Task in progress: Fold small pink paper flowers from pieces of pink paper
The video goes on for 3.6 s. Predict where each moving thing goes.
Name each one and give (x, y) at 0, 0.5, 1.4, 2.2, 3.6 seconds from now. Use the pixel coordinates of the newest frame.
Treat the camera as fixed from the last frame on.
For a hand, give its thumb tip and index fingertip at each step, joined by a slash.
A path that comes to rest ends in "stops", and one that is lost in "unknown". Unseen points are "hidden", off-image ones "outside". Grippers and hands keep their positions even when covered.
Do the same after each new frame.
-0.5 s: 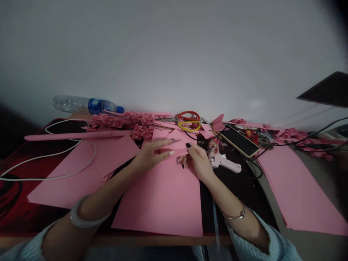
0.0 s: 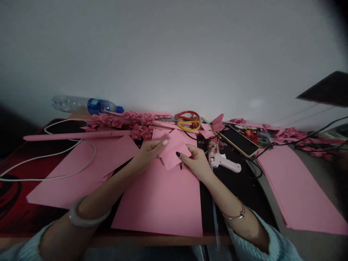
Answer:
small pink paper square: (174, 153) (176, 145) (173, 152) stops
left hand: (168, 141)/(155, 153) (169, 146)/(167, 153) (173, 153)/(176, 145) (165, 152)/(171, 148) (171, 153)/(172, 150)
right hand: (176, 153)/(180, 154) (179, 149)/(185, 154) (176, 155)/(178, 154) (183, 155)/(179, 150) (175, 156)/(175, 149)

